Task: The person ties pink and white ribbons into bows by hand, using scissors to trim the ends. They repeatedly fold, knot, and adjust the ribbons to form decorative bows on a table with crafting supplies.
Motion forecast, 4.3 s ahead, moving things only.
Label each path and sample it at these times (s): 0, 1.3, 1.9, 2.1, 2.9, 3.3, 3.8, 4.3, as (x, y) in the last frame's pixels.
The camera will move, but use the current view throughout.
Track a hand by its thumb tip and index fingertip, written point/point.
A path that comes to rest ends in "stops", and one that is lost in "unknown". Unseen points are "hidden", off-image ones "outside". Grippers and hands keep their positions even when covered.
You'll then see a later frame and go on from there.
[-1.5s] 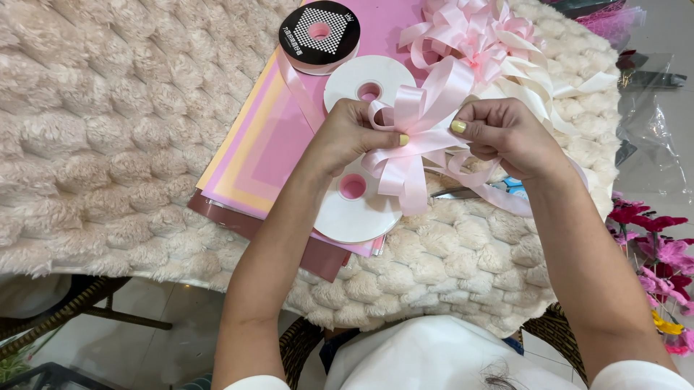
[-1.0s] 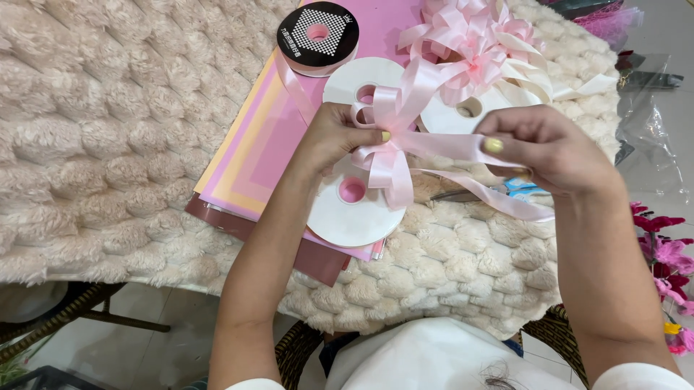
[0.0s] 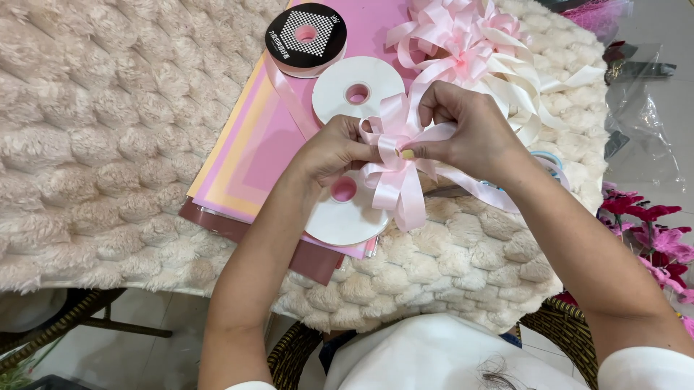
pink ribbon bow: (399, 155) (296, 105) (376, 121) (357, 108) (358, 114) (383, 123) stops
left hand: (395, 156)/(391, 145) (296, 111)/(297, 98) (370, 131)/(364, 119) (347, 114)/(338, 107) (353, 118)/(345, 112) (380, 130)/(379, 115) (380, 125)/(379, 111) (377, 118)/(377, 108)
right hand: (408, 153)/(425, 125) (491, 117)/(488, 110) (396, 106)/(394, 109) (452, 92)/(441, 98) (498, 109)/(492, 113) (420, 92)/(414, 95) (416, 82)/(417, 87) (414, 83)/(418, 96)

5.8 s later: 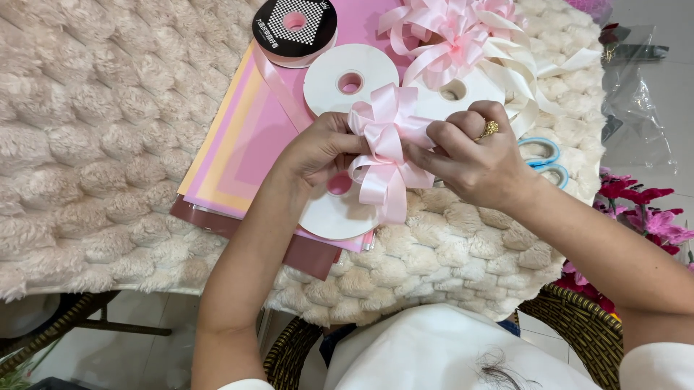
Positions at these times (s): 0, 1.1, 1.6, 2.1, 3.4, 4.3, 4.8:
pink ribbon bow: (385, 146) (372, 119) (366, 92) (377, 99) (382, 92) (379, 97) (378, 98)
left hand: (384, 145)/(385, 135) (367, 122)/(363, 114) (366, 99)/(360, 90) (374, 114)/(373, 100) (371, 111)/(369, 106) (377, 123)/(374, 99) (365, 117)/(371, 87)
right hand: (435, 137)/(415, 149) (401, 117)/(388, 119) (390, 91)/(385, 91) (388, 97)/(388, 98) (391, 84)/(395, 87) (386, 93)/(388, 88) (427, 77)/(422, 44)

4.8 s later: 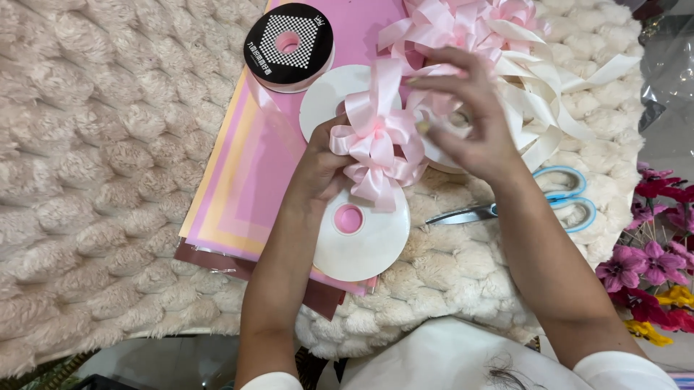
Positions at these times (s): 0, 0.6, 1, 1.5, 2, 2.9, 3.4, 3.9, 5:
pink ribbon bow: (376, 139) (353, 130) (335, 112) (375, 134) (338, 127) (338, 133) (339, 138) (337, 139) (311, 113)
blue-handled scissors: (526, 206) (526, 206) (526, 206) (526, 206) (526, 206) (435, 232) (434, 211) (456, 189) (466, 200)
left hand: (363, 160)/(368, 127) (338, 145)/(328, 130) (324, 131)/(315, 104) (356, 153)/(349, 135) (320, 141)/(319, 123) (317, 147)/(307, 138) (320, 151)/(322, 126) (317, 155)/(317, 133) (296, 126)/(291, 107)
right hand: (428, 124)/(421, 89) (400, 151)/(414, 145) (390, 144)/(401, 91) (432, 127)/(414, 114) (540, 228)/(524, 199) (457, 257)/(444, 277) (437, 245)/(429, 243) (460, 209)/(458, 229) (488, 125)/(478, 103)

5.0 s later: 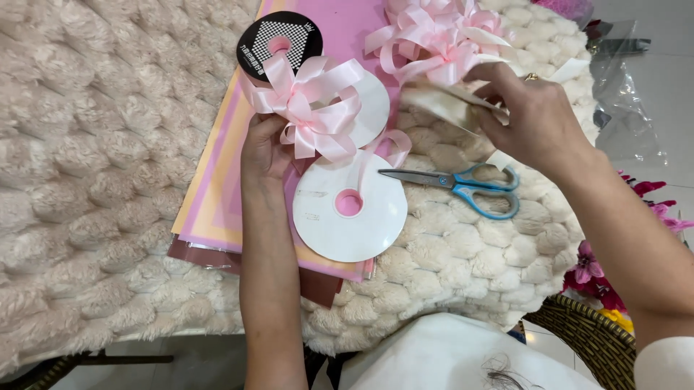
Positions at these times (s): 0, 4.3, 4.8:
blue-handled scissors: (455, 181) (417, 194) (420, 197)
white spool of cream ribbon: (455, 106) (455, 146) (455, 146)
right hand: (472, 111)/(463, 91) (463, 179)/(415, 232) (442, 194)/(431, 236)

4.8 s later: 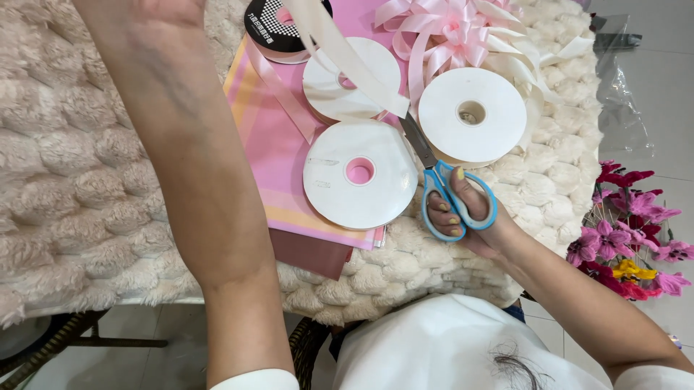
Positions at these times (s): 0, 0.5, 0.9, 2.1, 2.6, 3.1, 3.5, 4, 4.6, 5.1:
pink ribbon bow: hidden hidden outside outside outside outside (344, 23) (355, 38) (384, 27) (266, 23)
white spool of cream ribbon: (472, 114) (472, 114) (493, 103) hidden hidden hidden hidden hidden hidden hidden
cut cream ribbon strip: hidden hidden (362, 80) (353, 70) (358, 75) (414, 128) (386, 126) (413, 117) (405, 129) (413, 107)
right hand: (457, 164)/(444, 207) (474, 177)/(467, 147) (498, 163)/(475, 108) unknown

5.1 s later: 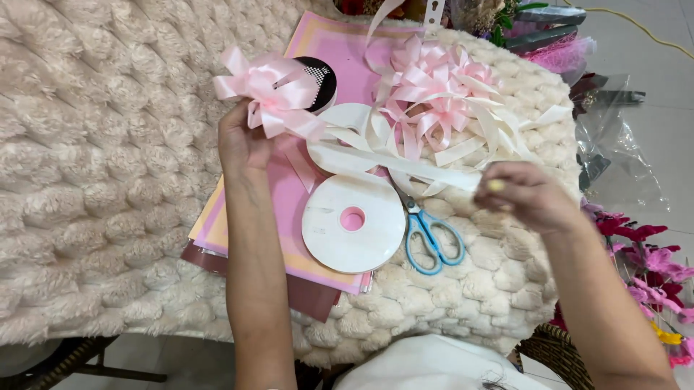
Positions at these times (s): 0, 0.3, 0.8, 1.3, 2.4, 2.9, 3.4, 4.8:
pink ribbon bow: (271, 93) (326, 92) (328, 102) (370, 108) (374, 137) (380, 142) (382, 144) (391, 158)
cut cream ribbon strip: (390, 163) (389, 175) (408, 147) (381, 153) (388, 154) (417, 173) (414, 178) (397, 196)
left hand: (259, 98)/(255, 93) (308, 96)/(303, 89) (314, 106)/(307, 104) (367, 130)/(363, 119) (380, 148)/(379, 144) (362, 139)/(356, 130) (363, 145)/(355, 135) (372, 159)/(374, 145)
right hand: (491, 185)/(478, 193) (441, 157)/(429, 144) (461, 157)/(465, 161) (361, 136)/(376, 117) (374, 133)/(372, 131) (403, 118)/(396, 118) (404, 137)/(385, 135) (407, 140)/(393, 143)

